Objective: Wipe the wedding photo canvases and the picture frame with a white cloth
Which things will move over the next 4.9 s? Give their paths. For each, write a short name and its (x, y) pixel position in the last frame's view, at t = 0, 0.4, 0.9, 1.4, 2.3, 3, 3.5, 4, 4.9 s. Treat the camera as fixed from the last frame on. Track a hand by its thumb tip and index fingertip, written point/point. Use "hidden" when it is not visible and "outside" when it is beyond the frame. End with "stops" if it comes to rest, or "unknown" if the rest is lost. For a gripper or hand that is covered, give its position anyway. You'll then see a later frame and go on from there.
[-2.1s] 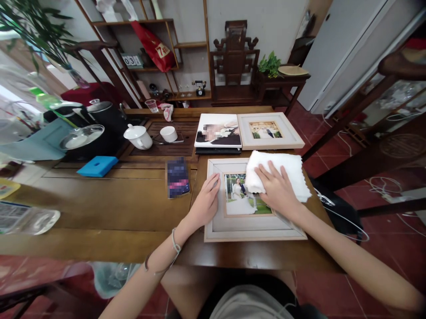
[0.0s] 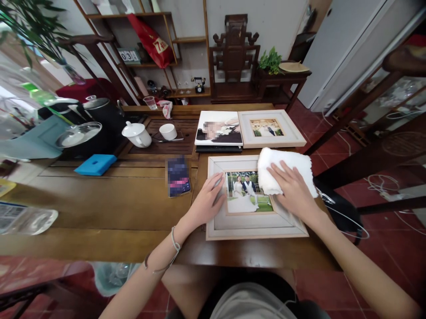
white cloth: (286, 173) (273, 231) (260, 182) (277, 198) (289, 162) (286, 183) (282, 188) (277, 172) (251, 230)
right hand: (280, 190)/(267, 169) (298, 262)/(248, 233) (252, 202)/(238, 180) (294, 208)/(269, 200) (291, 178)/(266, 166) (283, 203)/(261, 180) (277, 213)/(253, 189) (275, 190)/(255, 170) (243, 264)/(224, 225)

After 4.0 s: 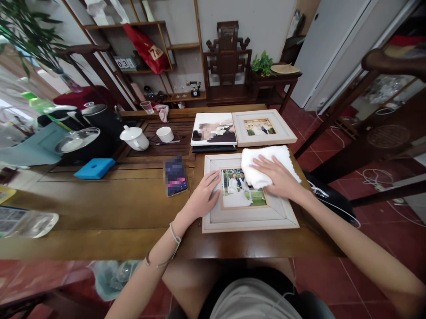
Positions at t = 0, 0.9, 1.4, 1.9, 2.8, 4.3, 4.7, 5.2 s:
white cloth: (270, 167) (247, 224) (238, 224) (259, 164) (267, 150) (271, 183) (246, 207) (272, 164)
right hand: (269, 185)/(249, 167) (239, 256)/(220, 220) (217, 247)/(212, 212) (258, 179)/(240, 160) (263, 165)/(248, 149) (282, 203)/(249, 188) (233, 227)/(219, 202) (270, 182)/(253, 162)

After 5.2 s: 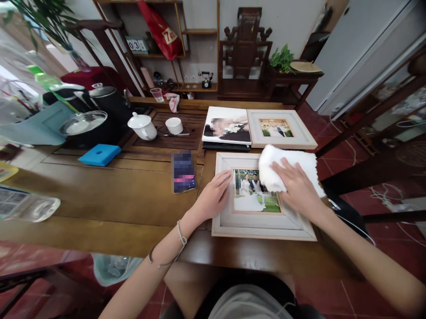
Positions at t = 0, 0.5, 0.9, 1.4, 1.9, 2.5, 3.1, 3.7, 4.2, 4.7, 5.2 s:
white cloth: (290, 171) (264, 167) (268, 165) (257, 162) (283, 208) (274, 180) (292, 177) (303, 227) (289, 194) (285, 207) (284, 165)
right hand: (286, 190)/(269, 166) (260, 184)/(243, 167) (259, 177)/(246, 163) (256, 177)/(237, 164) (290, 225)/(259, 201) (261, 202)/(246, 179) (293, 196)/(269, 172) (319, 258)/(269, 224) (286, 217)/(260, 190) (292, 236)/(255, 205) (278, 182)/(265, 158)

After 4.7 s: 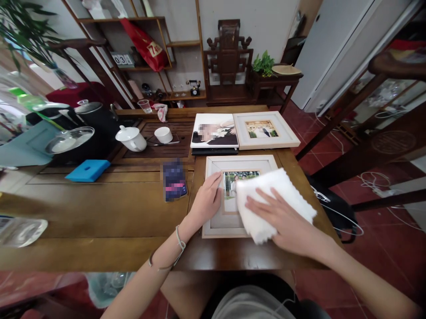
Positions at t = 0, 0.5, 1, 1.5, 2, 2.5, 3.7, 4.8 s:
white cloth: (273, 204) (270, 163) (279, 228) (266, 170) (272, 186) (248, 222) (277, 177) (276, 166)
right hand: (281, 231)/(245, 205) (267, 181)/(252, 159) (294, 255)/(250, 227) (257, 187)/(243, 166) (270, 205)/(250, 181) (230, 237)/(219, 207) (288, 194)/(266, 173) (270, 182)/(253, 163)

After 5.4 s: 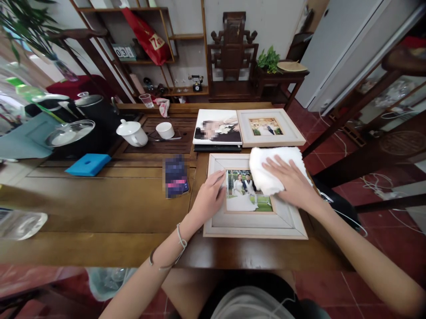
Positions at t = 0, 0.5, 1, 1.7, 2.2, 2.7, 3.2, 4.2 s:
white cloth: (278, 170) (281, 219) (273, 163) (276, 184) (273, 230) (272, 162) (275, 228) (288, 221)
right hand: (278, 188)/(262, 165) (295, 249)/(250, 216) (266, 178)/(252, 155) (276, 198)/(255, 174) (286, 257)/(246, 222) (268, 176)/(256, 154) (298, 257)/(248, 230) (277, 246)/(254, 218)

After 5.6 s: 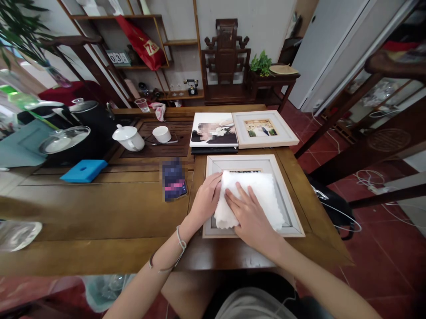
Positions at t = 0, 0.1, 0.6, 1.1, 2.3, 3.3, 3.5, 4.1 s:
white cloth: (249, 200) (252, 212) (242, 159) (255, 160) (265, 170) (275, 191) (281, 227) (263, 165)
left hand: (220, 183)/(227, 175) (219, 183)/(226, 175) (226, 193)/(230, 181) (226, 193)/(230, 182) (223, 190)/(228, 176) stops
right hand: (242, 222)/(223, 196) (251, 239)/(224, 211) (254, 174)/(232, 156) (261, 178)/(236, 168) (262, 190)/(243, 169) (282, 217)/(250, 193) (299, 250)/(256, 224) (262, 181)/(243, 162)

